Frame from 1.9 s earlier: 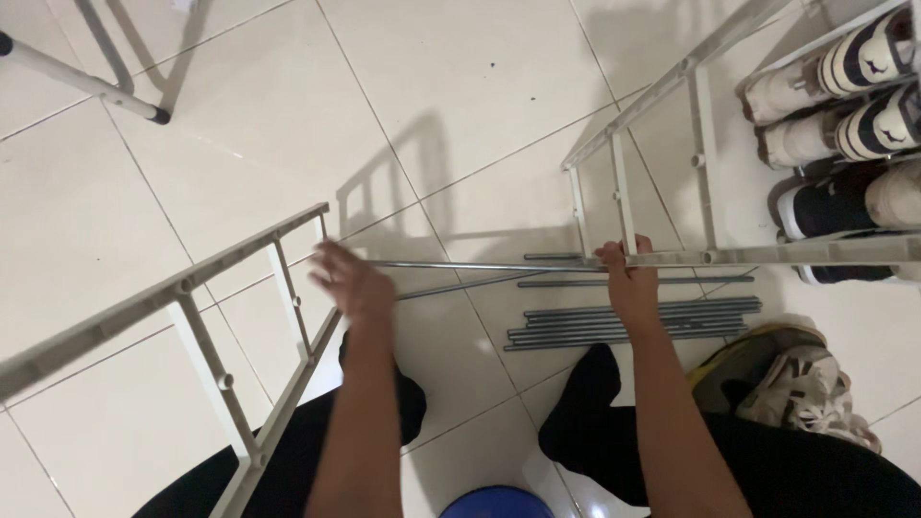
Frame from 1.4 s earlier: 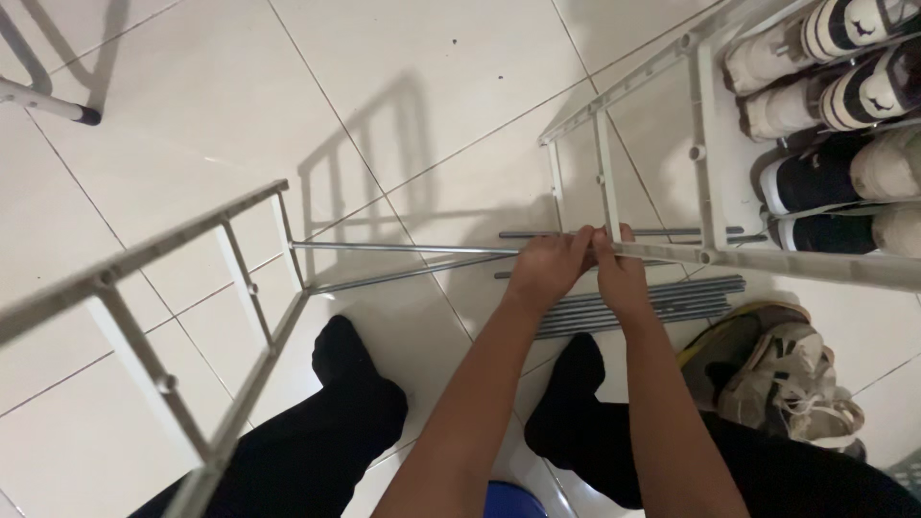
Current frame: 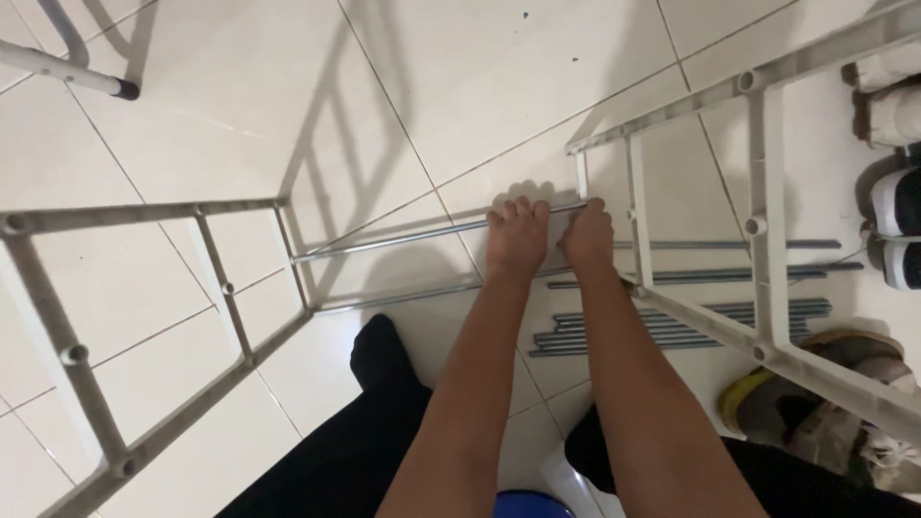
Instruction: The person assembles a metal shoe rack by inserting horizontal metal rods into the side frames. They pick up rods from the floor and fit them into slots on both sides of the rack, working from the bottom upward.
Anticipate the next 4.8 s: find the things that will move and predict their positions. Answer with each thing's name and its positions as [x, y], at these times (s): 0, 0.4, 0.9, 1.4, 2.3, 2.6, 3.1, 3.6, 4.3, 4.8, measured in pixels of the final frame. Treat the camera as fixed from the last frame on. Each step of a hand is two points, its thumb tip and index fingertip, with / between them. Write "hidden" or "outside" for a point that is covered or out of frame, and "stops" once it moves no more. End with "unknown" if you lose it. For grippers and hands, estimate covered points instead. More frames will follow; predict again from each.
white plastic ladder-shaped side frame: [75, 354] [105, 432] [67, 482] [234, 428] [226, 463] [209, 430] outside [228, 401] [67, 497] [153, 421]
white plastic ladder-shaped side frame: [763, 226] [804, 302] [901, 394] outside outside outside outside [828, 280] [808, 257] [795, 216]
gray metal rod: [453, 289] [459, 293] [465, 319] [478, 361] [495, 354] [499, 355] [500, 342] [503, 346] [503, 344] [505, 305]
gray metal rod: [439, 232] [443, 238] [465, 257] [478, 300] [486, 295] [487, 292] [494, 275] [498, 280] [501, 280] [497, 241]
left hand: [536, 224]/[533, 214] [533, 228]/[535, 212] [575, 238]/[557, 226] [639, 269]/[596, 272] [648, 267]/[609, 267] [641, 264]/[612, 266] [382, 294]/[319, 295] [332, 300]/[303, 304] [333, 290]/[312, 294] [346, 249]/[320, 259]
right hand: [569, 221]/[593, 205] [582, 206]/[593, 205] [617, 207]/[628, 200] [665, 246]/[664, 254] [667, 236]/[688, 247] [669, 239]/[691, 244] [677, 238]/[697, 242] [670, 242]/[697, 249] [684, 244]/[700, 254] [639, 206]/[711, 187]

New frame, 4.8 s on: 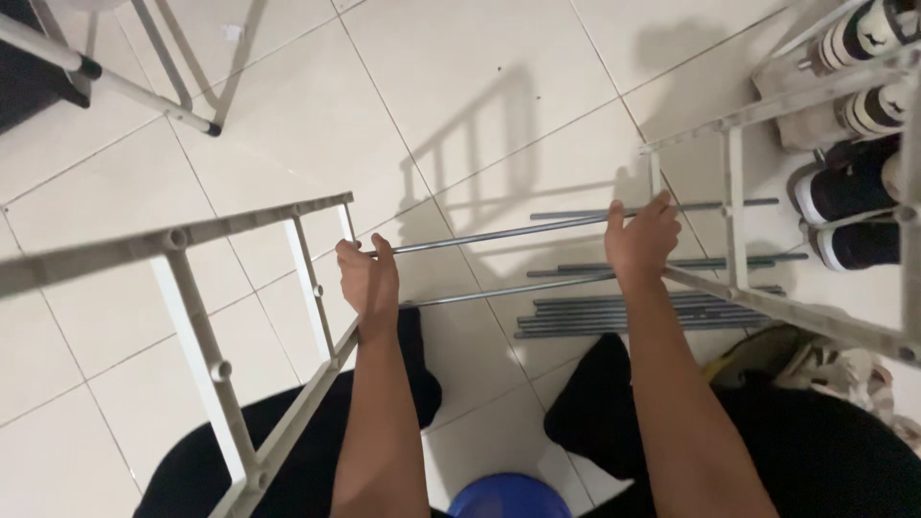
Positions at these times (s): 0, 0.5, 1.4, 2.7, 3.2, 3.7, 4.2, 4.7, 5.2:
white plastic ladder-shaped side frame: [216, 367] [221, 256] [250, 240] [276, 240] [275, 285] [241, 291] [282, 346] [305, 346] [275, 350]
white plastic ladder-shaped side frame: [734, 210] [753, 57] [755, 85] [659, 133] [677, 210] [671, 229] [680, 270] [675, 285] [679, 291]
gray metal rod: [507, 292] [492, 248] [499, 237] [493, 243] [496, 279] [496, 303] stops
gray metal rod: [499, 235] [484, 195] [486, 186] [481, 194] [484, 230] [492, 254] [494, 262] stops
gray metal rod: [655, 209] [655, 209] [655, 209] [642, 213] [651, 278] [615, 278] [590, 280] [541, 222] [557, 230]
left hand: [378, 238]/[355, 249] [416, 210]/[356, 222] [437, 227]/[376, 207] [390, 203]/[352, 187] [387, 212]/[361, 199] [370, 212]/[372, 218] [385, 205]/[386, 208] [392, 196]/[391, 197] [391, 198]/[398, 209]
right hand: [613, 207]/[669, 192] [562, 170]/[616, 141] [563, 237]/[561, 225] [524, 183]/[528, 169] [531, 223]/[534, 216] [490, 207]/[501, 209] [475, 200]/[480, 204] [445, 195]/[441, 187] [441, 210]/[436, 197]

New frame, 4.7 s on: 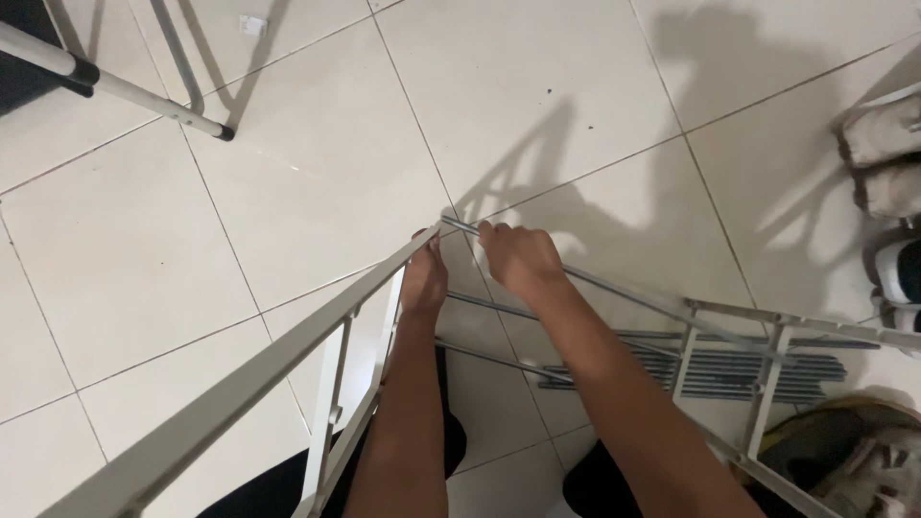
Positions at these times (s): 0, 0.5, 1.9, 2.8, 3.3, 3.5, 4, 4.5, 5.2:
white plastic ladder-shaped side frame: [330, 413] [297, 414] outside outside outside outside outside outside [387, 480]
white plastic ladder-shaped side frame: [768, 388] [772, 396] outside outside outside outside [880, 417] outside outside
gray metal rod: [532, 368] [532, 365] [585, 413] [600, 422] [603, 420] [605, 420] [590, 407] [562, 379] [585, 386]
gray metal rod: [540, 317] [547, 318] [613, 359] [631, 370] [629, 364] [631, 366] [601, 348] [581, 323] [601, 331]
gray metal rod: [604, 285] [620, 292] [701, 336] [713, 353] [711, 346] [709, 356] [654, 309] [633, 298] [632, 286]
left hand: [434, 237]/[432, 234] [433, 237]/[438, 247] [450, 248]/[460, 247] [455, 268]/[465, 266] [459, 267]/[466, 258] [460, 269]/[467, 257] [433, 264]/[440, 254] [416, 258]/[425, 248] [475, 299]/[408, 290]
right hand: [496, 246]/[491, 235] [488, 258]/[483, 242] [489, 260]/[508, 264] [494, 290]/[522, 281] [520, 293]/[550, 277] [521, 294]/[557, 295] [742, 329]/[766, 333] [755, 278]/[808, 284] [910, 322]/[898, 319]

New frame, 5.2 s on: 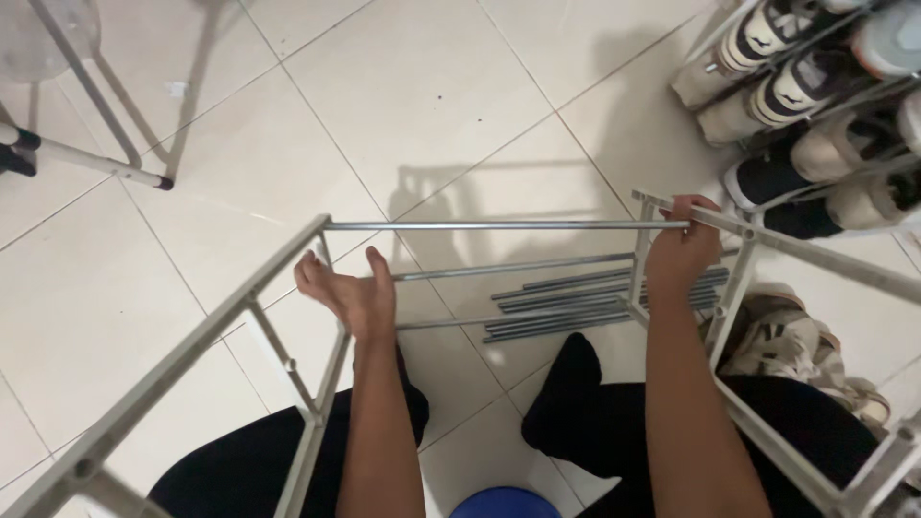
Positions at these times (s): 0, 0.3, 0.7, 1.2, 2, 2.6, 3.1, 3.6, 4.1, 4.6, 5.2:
white plastic ladder-shaped side frame: [288, 367] [287, 364] [306, 351] [323, 351] [316, 344] [290, 351] [260, 382] [255, 385] [248, 386] [119, 455] [118, 512]
white plastic ladder-shaped side frame: [806, 345] [832, 394] [836, 413] [838, 425] [833, 411] [805, 392] [807, 385] [787, 388] [770, 363] [749, 349] [743, 357]
gray metal rod: [489, 319] [484, 319] [508, 325] [513, 333] [509, 327] [490, 326] [471, 341] [462, 347] [460, 344] [454, 347] [445, 331]
gray metal rod: [492, 269] [483, 268] [497, 277] [503, 286] [498, 280] [484, 282] [462, 291] [453, 298] [454, 297] [449, 297] [446, 281]
gray metal rod: [507, 226] [508, 226] [505, 218] [506, 226] [502, 221] [484, 225] [463, 232] [449, 242] [446, 242] [450, 242] [438, 225]
left hand: [371, 251]/[311, 252] [618, 271]/[630, 219] [641, 213]/[607, 209] [666, 220]/[663, 166] [635, 204]/[643, 192] [625, 202]/[614, 189] [599, 211]/[599, 204] [585, 220]/[582, 186] [329, 265]/[302, 277] [305, 242]/[299, 263] [286, 219]/[287, 222]
right hand: [682, 196]/[680, 199] [692, 205]/[691, 208] [693, 217]/[695, 211] [692, 223]/[700, 214] [634, 225]/[653, 200] [651, 199]/[654, 200] [643, 207]/[642, 207] [607, 205]/[619, 213] [606, 209]/[607, 208] [596, 212]/[607, 220] [583, 209]/[607, 226]

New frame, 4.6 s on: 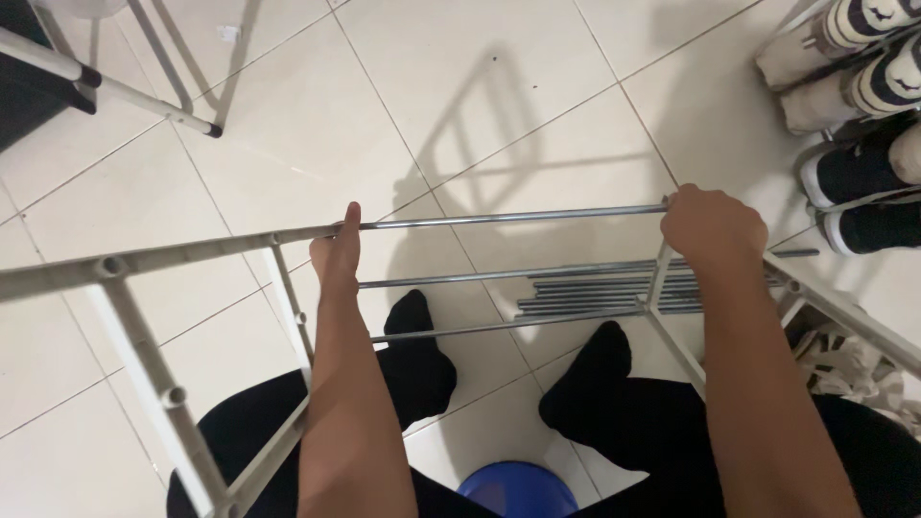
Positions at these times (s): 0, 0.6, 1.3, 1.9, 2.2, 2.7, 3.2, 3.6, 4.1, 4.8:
white plastic ladder-shaped side frame: [170, 396] [169, 452] [258, 363] [258, 300] [260, 300] [250, 313] [242, 283] [266, 230] [273, 182] [282, 137]
white plastic ladder-shaped side frame: [835, 367] [821, 373] [805, 327] [796, 171] [753, 191] [754, 195] [756, 191] [817, 170] [764, 138] [767, 86]
gray metal rod: [497, 327] [490, 309] [495, 263] [498, 258] [498, 263] [499, 263] [498, 254] [505, 248] [497, 232] [502, 208]
gray metal rod: [497, 275] [496, 258] [494, 218] [498, 209] [493, 215] [497, 214] [495, 206] [502, 198] [496, 185] [498, 159]
gray metal rod: [504, 217] [493, 198] [486, 165] [490, 156] [487, 162] [491, 159] [492, 151] [501, 146] [494, 135] [494, 108]
left hand: [354, 204]/[346, 225] [340, 179]/[340, 182] [392, 162]/[348, 186] [395, 174]/[361, 186] [412, 179]/[359, 193] [414, 179]/[356, 191] [413, 164]/[363, 173] [434, 190]/[373, 170] [456, 260]/[434, 223] [468, 260]/[465, 215]
right hand: [672, 198]/[681, 209] [653, 194]/[677, 214] [625, 152]/[628, 161] [577, 151]/[627, 143] [579, 138]/[637, 137] [593, 125]/[635, 121] [597, 125]/[632, 119] [560, 195]/[602, 155] [572, 243]/[564, 225] [580, 273]/[576, 257]

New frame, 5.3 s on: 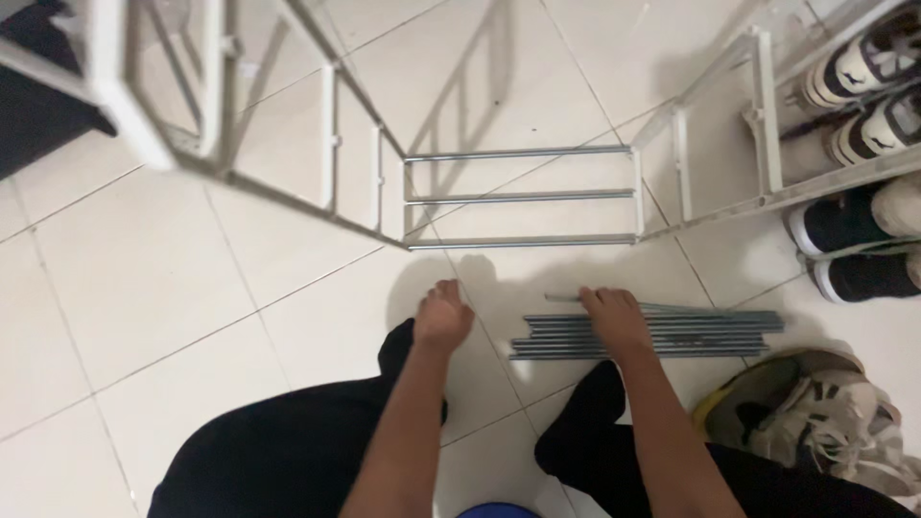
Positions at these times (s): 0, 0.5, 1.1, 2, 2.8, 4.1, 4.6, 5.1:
white plastic ladder-shaped side frame: [223, 79] [223, 79] [258, 99] [247, 95] [239, 108] [228, 115] [236, 114] [236, 111]
gray metal rod: [662, 308] [573, 266] [548, 247] [533, 224] [529, 224] [531, 220] stops
left hand: [464, 311]/[453, 285] [410, 251]/[378, 235] [403, 241]/[389, 247] [400, 234]/[391, 242] stops
right hand: [593, 307]/[584, 293] [455, 252]/[453, 239] [442, 246]/[436, 232] [415, 231]/[432, 230] [401, 227]/[416, 233] [410, 224]/[426, 232] [420, 230]/[434, 224] [415, 227]/[423, 223]

